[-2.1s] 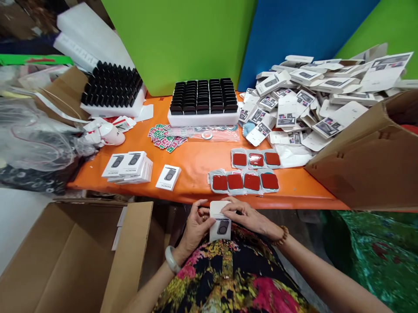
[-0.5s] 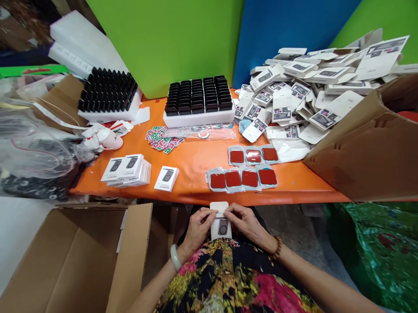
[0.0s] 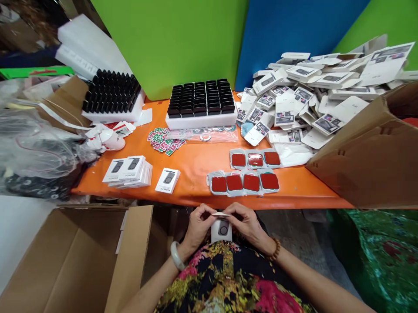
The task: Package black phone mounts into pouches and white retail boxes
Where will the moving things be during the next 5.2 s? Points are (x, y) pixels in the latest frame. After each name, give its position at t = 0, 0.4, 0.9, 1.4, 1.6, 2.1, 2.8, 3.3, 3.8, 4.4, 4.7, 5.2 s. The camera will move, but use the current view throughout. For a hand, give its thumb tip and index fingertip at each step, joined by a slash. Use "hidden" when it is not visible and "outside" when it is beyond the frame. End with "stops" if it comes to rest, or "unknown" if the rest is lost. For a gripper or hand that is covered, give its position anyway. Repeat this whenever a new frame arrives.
white retail box: (221, 227) (221, 229) (220, 230) (196, 190) (170, 175) (162, 176) stops
white retail box: (257, 133) (257, 133) (257, 133) (257, 133) (258, 130) (254, 135) (199, 211) (197, 215) (215, 222) (226, 229) stops
pouched phone mount with red pad: (219, 183) (219, 183) (219, 183) (219, 183) (219, 183) (219, 183) (216, 185) (210, 163) (212, 188) (228, 207) (226, 209) hidden
left hand: (218, 215)/(216, 216) (216, 213)/(215, 215) (216, 220)/(215, 221) (199, 193)/(191, 176) (177, 177)/(169, 164) (186, 175)/(177, 161) (199, 199)/(201, 197) (190, 195)/(198, 199) (204, 211)/(223, 207) (219, 217)/(236, 209) (219, 218)/(235, 215) (216, 220)/(232, 216)
right hand: (225, 216)/(224, 218) (222, 215)/(222, 217) (221, 222)/(219, 221) (211, 177)/(210, 170) (237, 147)/(241, 133) (257, 132)/(251, 134) (216, 188)/(212, 176) (208, 161)/(213, 157) (212, 185)/(211, 176) (227, 209)/(227, 207) (223, 210)/(218, 199) (223, 218)/(218, 216)

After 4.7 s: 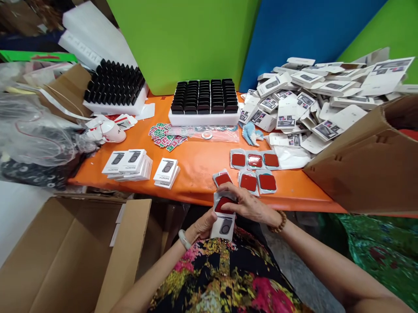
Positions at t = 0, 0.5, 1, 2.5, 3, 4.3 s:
white retail box: (223, 224) (221, 224) (220, 221) (218, 226) (218, 228) (167, 167)
left hand: (218, 213)/(233, 211) (214, 215)/(229, 213) (215, 216)/(210, 208) (215, 213)/(213, 213) (215, 216)/(212, 217) (176, 168)/(162, 152)
right hand: (222, 206)/(218, 195) (221, 214)/(216, 212) (226, 204)/(225, 205) (221, 212)/(222, 215) (219, 213)/(219, 216) (234, 143)/(232, 136)

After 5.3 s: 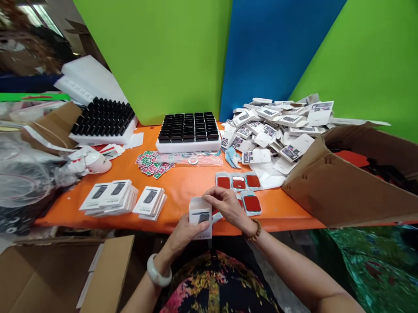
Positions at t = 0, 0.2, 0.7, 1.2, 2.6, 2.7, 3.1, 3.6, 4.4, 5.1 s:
white retail box: (201, 218) (193, 226) (190, 232) (206, 244) (212, 252) (211, 252) (208, 254) (207, 256) (209, 261) (207, 263)
left hand: (210, 221)/(209, 213) (200, 224)/(201, 223) (180, 217)/(196, 227) (192, 225)/(215, 240) (212, 257)/(208, 233) (210, 260)/(204, 231) (207, 260)/(204, 240) (204, 253)/(207, 246) (204, 244)/(202, 239) (203, 245)/(201, 251)
right hand: (208, 192)/(207, 197) (208, 204)/(203, 196) (211, 207)/(206, 202) (210, 207)/(209, 201) (209, 245)/(210, 247) (207, 246)/(210, 251) (208, 251)/(206, 248) (212, 247)/(212, 242) (210, 247)/(209, 247) (207, 244)/(210, 251)

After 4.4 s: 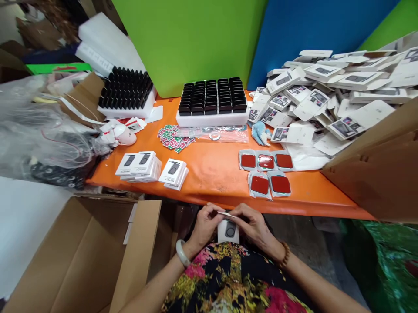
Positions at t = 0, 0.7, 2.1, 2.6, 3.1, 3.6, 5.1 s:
white retail box: (229, 230) (227, 231) (174, 167) (169, 168) stops
white retail box: (292, 134) (292, 134) (287, 133) (218, 196) (209, 199) (218, 212) (228, 224)
pouched phone mount with red pad: (248, 160) (248, 160) (248, 160) (248, 157) (236, 164) (226, 186) hidden
left hand: (225, 214)/(222, 210) (224, 216)/(222, 220) (198, 171)/(185, 151) (226, 194)/(220, 182) (203, 188)/(213, 190) (205, 196)/(229, 205) (224, 217)/(220, 207)
right hand: (231, 218)/(229, 218) (228, 215)/(230, 222) (295, 131)/(303, 124) (242, 161)/(241, 154) (236, 163)/(231, 155) (226, 182)/(232, 175) (235, 209)/(234, 207)

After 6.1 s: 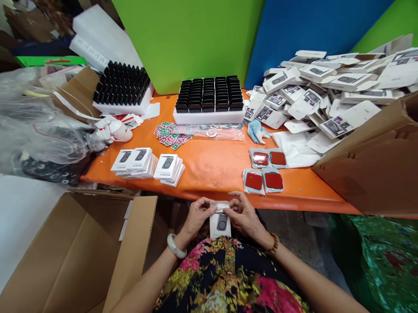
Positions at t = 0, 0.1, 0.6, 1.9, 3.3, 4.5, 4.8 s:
white retail box: (220, 222) (220, 223) (220, 224) (193, 173) stops
white retail box: (298, 126) (298, 126) (298, 126) (299, 121) (219, 200) (228, 215) (228, 218)
pouched phone mount with red pad: (260, 158) (260, 158) (260, 158) (260, 158) (252, 152) (229, 204) hidden
left hand: (218, 207)/(215, 205) (218, 210)/(215, 210) (217, 209)/(215, 209) (200, 176)/(197, 166) (216, 188)/(224, 197) (225, 215)/(238, 206) (226, 214)/(224, 201)
right hand: (223, 208)/(226, 205) (223, 209)/(224, 209) (222, 208)/(226, 212) (282, 134)/(285, 126) (249, 149)/(249, 144) (227, 213)/(222, 204) (227, 217)/(224, 207)

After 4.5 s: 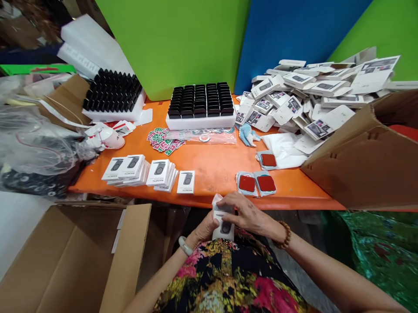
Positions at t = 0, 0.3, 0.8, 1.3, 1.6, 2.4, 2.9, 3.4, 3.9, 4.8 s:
white retail box: (223, 220) (223, 222) (225, 225) (224, 226) (224, 229) (224, 230) (214, 199) (189, 177) stops
white retail box: (307, 143) (307, 143) (307, 143) (307, 143) (307, 143) (307, 143) (307, 143) (307, 143) (312, 126) (216, 191)
left hand: (219, 220)/(232, 210) (221, 218)/(219, 205) (223, 218)/(222, 215) (219, 215)/(221, 219) (218, 212)/(217, 207) (220, 215)/(218, 217) (219, 210)/(214, 187) (193, 179)/(189, 169) (208, 185)/(204, 173) (224, 192)/(223, 191)
right hand: (222, 217)/(217, 209) (222, 221)/(219, 211) (224, 218)/(227, 213) (226, 214)/(227, 221) (227, 213)/(228, 207) (224, 214)/(228, 218) (218, 191)/(218, 190) (280, 143)/(281, 133) (307, 121)/(307, 115) (268, 159)/(256, 149)

